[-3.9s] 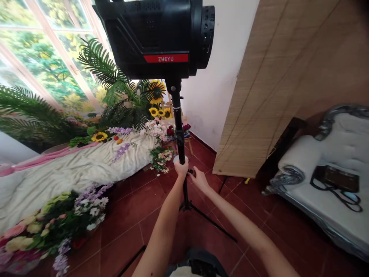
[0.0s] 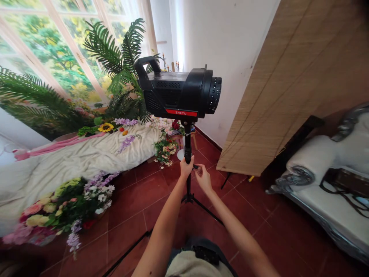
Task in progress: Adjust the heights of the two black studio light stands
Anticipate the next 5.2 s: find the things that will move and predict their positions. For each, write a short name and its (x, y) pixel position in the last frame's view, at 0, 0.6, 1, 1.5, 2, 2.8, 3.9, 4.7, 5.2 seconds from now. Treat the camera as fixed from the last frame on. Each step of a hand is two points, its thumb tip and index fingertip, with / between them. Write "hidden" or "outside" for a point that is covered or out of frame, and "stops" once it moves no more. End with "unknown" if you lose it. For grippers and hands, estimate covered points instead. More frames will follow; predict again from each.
left hand: (193, 157)/(192, 161) (194, 157)/(192, 161) (194, 157)/(192, 161) (194, 158)/(192, 160) (194, 157)/(193, 160) (193, 162)/(190, 160) outside outside outside
right hand: (195, 170)/(196, 166) (196, 165)/(195, 171) (197, 162)/(198, 172) (196, 166)/(195, 171) (194, 167)/(197, 170) (198, 164)/(198, 176) (133, 222)/(139, 224) outside unknown

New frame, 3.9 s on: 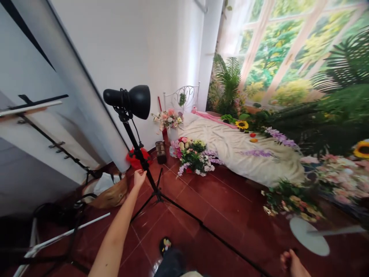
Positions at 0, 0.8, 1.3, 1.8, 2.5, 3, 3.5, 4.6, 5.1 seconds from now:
black dome lamp on tripod stand: (134, 142) (136, 140) (135, 137) (135, 137) (137, 138) (136, 138) (136, 138) (131, 135) (132, 136)
left hand: (146, 171)/(142, 170) (145, 160)/(144, 158) stops
right hand: (287, 250)/(287, 257) (155, 168)/(155, 166) unknown

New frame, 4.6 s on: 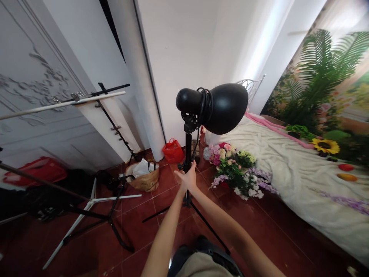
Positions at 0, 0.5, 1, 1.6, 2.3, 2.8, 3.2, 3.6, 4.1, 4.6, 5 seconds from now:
black dome lamp on tripod stand: (189, 144) (188, 144) (189, 124) (187, 113) (186, 115) (186, 114) (185, 114) (184, 114) (184, 115) (186, 114) (189, 114)
right hand: (177, 171)/(193, 159) (184, 165)/(185, 165) (183, 150)/(184, 149) (187, 152)/(187, 144) (196, 176)/(194, 167) (197, 166)/(199, 167) (193, 165)/(197, 166) (198, 171)/(195, 167) (196, 168)/(197, 172) unknown

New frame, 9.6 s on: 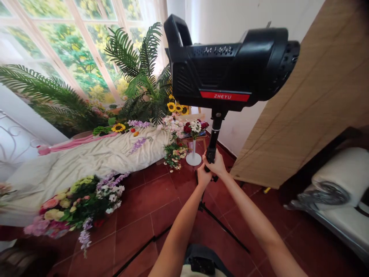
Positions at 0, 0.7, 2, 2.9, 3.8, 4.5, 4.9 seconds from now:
black ZHEYU studio light on tripod stand: (215, 132) (220, 117) (217, 118) stops
right hand: (204, 157)/(207, 152) (205, 146)/(209, 139) (219, 190)/(215, 181) (219, 181)/(217, 177) (218, 176)/(218, 181) (217, 180)/(218, 180) (219, 178)/(218, 185)

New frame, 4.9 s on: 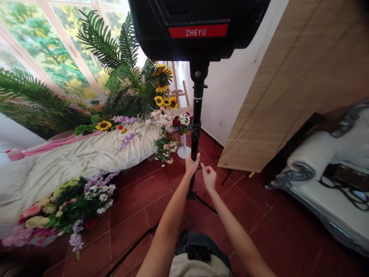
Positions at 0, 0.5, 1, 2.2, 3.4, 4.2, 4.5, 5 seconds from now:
left hand: (199, 154)/(198, 158) (190, 174)/(187, 169) (105, 273)/(106, 276) unknown
right hand: (203, 165)/(203, 172) (205, 168)/(203, 173) (158, 230)/(163, 234) outside outside outside outside outside

